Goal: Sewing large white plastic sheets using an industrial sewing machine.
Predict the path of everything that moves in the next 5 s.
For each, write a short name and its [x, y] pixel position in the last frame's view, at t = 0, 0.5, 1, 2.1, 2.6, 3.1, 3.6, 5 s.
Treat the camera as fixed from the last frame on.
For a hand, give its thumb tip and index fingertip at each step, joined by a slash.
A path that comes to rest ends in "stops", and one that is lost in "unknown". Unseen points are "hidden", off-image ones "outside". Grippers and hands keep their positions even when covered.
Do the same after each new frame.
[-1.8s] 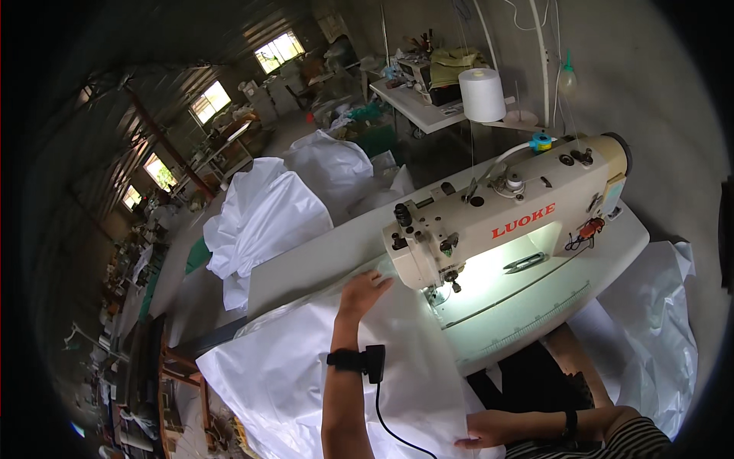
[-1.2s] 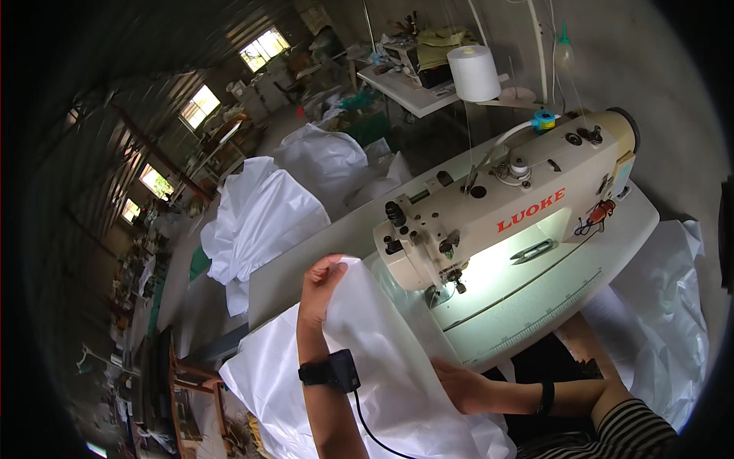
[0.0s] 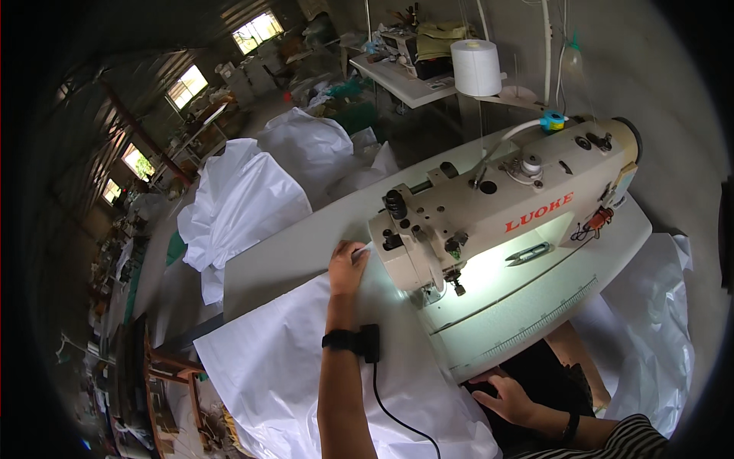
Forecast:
large white plastic sheet: [350, 379] [340, 380] [338, 382] [386, 398] [384, 399] [382, 400] [376, 402] [361, 393]
left hand: [365, 253]/[361, 248] [368, 266]/[366, 258] [379, 275]/[374, 261] [442, 308]/[448, 298] [439, 313]/[447, 302] [439, 311]/[449, 299] [432, 312]/[438, 302] [442, 328]/[432, 301]
right hand: [474, 396]/[477, 382] [442, 413]/[448, 415] [428, 402]/[451, 410] [483, 392]/[482, 373] [482, 394]/[475, 366] [476, 377]/[475, 365] [473, 376]/[474, 352] [459, 288]/[461, 286]

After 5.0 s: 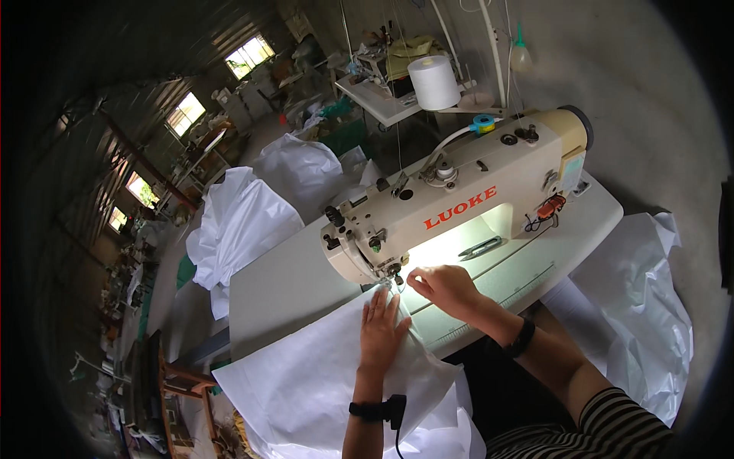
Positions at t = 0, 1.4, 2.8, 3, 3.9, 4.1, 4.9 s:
large white plastic sheet: [338, 379] [344, 386] [347, 399] [346, 400] [343, 410] [348, 405] [352, 412]
left hand: [408, 320]/[396, 297] outside/[433, 450] outside outside outside outside outside
right hand: [411, 282]/[415, 281] [479, 383]/[481, 379] [459, 437]/[468, 424] [450, 443]/[458, 426] outside outside/[449, 458] outside

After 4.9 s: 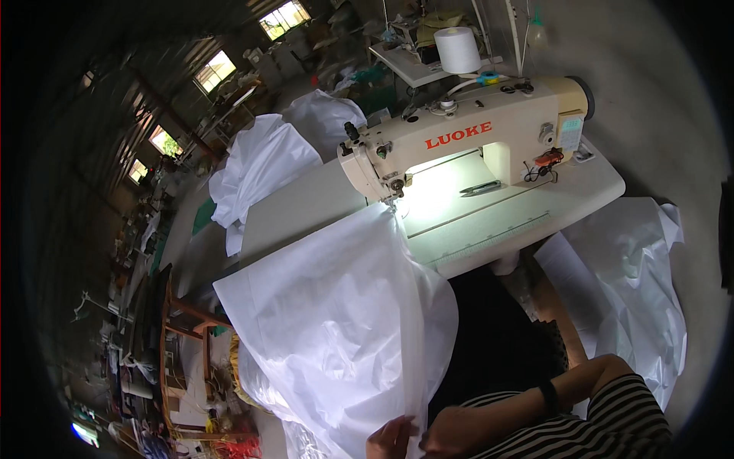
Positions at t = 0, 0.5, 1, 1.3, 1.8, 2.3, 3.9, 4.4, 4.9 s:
large white plastic sheet: [342, 327] [344, 327] [343, 324] [336, 313] [333, 299] [330, 293] [338, 297] [335, 307] [331, 304]
left hand: [409, 426]/[410, 417] [401, 430]/[405, 419] [427, 426]/[432, 422] [436, 414]/[436, 413] [454, 421]/[457, 410] [437, 398]/[435, 397] [409, 377]/[398, 350] [379, 381]/[379, 376] [404, 399]/[406, 393]
right hand: [433, 447]/[445, 440] [448, 431]/[447, 423] [456, 445]/[455, 438] [432, 344]/[418, 347] [413, 247]/[413, 222] [425, 264]/[413, 242] [437, 414]/[434, 406] [430, 379]/[427, 368] [421, 418]/[407, 412]

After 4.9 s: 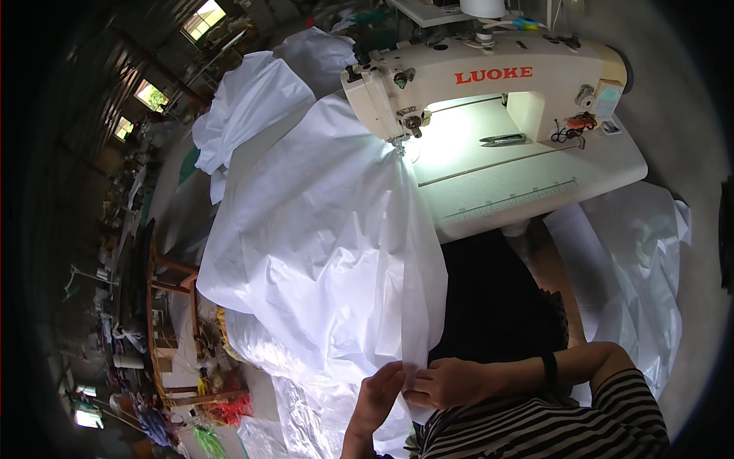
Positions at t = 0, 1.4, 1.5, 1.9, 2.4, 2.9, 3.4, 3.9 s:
large white plastic sheet: [323, 264] [318, 243] [323, 237] [315, 227] [313, 213] [317, 222] [313, 233] [337, 231]
left hand: [404, 373]/[406, 365] [443, 377]/[448, 377] [444, 376]/[449, 374] [431, 306]/[430, 312] [416, 245]/[416, 239] [297, 219]/[289, 199] [330, 289]/[314, 255] [323, 275]/[308, 245]
right hand: [422, 394]/[407, 387] [420, 286]/[409, 278] [420, 264]/[423, 232] [424, 248]/[421, 218] [411, 197]/[415, 188] [433, 241]/[435, 218] [429, 342]/[442, 329] [496, 321]/[486, 315]

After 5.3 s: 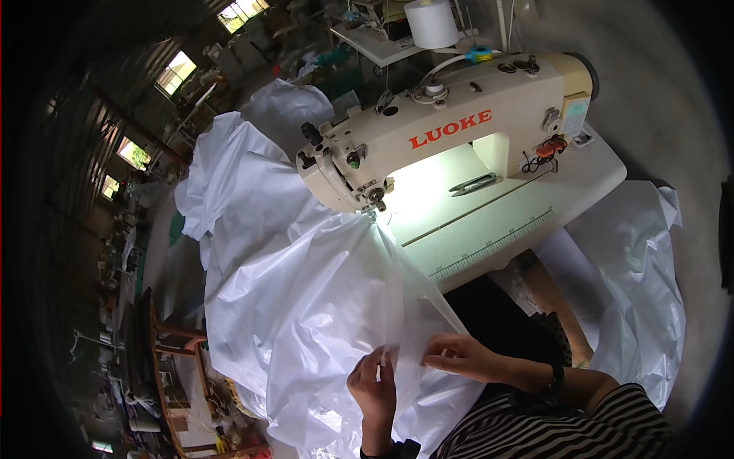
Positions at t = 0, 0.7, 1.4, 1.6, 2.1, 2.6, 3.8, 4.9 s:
large white plastic sheet: [321, 298] [323, 300] [316, 296] [316, 293] [310, 297] [310, 291] [308, 279] [260, 299]
left hand: [386, 354]/[382, 349] [425, 358]/[419, 354] [442, 356]/[440, 353] [457, 353]/[455, 349] [407, 363]/[395, 356] [292, 400]/[285, 396] [263, 291]/[247, 283] [362, 379]/[356, 363]
right hand: [426, 361]/[423, 360] [463, 349]/[472, 336] [448, 335]/[448, 314] [437, 308]/[430, 278] [454, 319]/[435, 291] [431, 333]/[415, 300] [391, 257]/[384, 236] [340, 343]/[331, 340]

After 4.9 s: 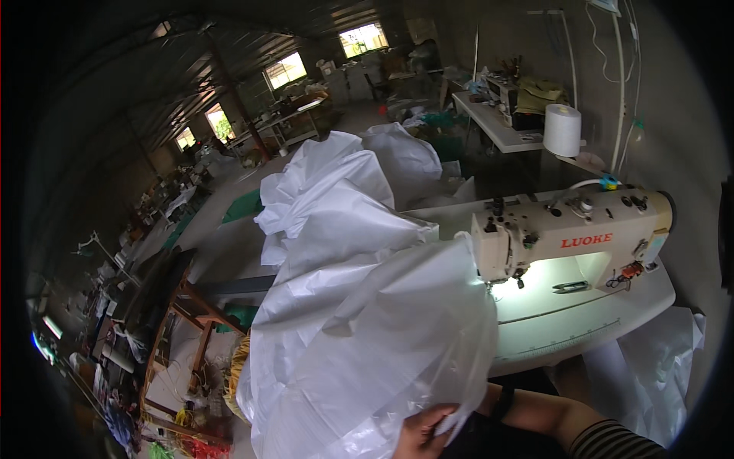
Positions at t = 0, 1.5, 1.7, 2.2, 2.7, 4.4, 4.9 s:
large white plastic sheet: [361, 327] [393, 342] [400, 342] [390, 348] [388, 369] [399, 369] [399, 361]
left hand: [450, 426]/[453, 410] [349, 376]/[342, 361] [440, 418]/[435, 406] [446, 419]/[448, 402] [344, 411]/[332, 389] outside [378, 367]/[362, 342]
right hand: [416, 392]/[404, 386] [498, 417]/[492, 421] [500, 416]/[492, 420] [489, 457]/[481, 458] outside [494, 416]/[476, 421] [513, 424]/[511, 435]

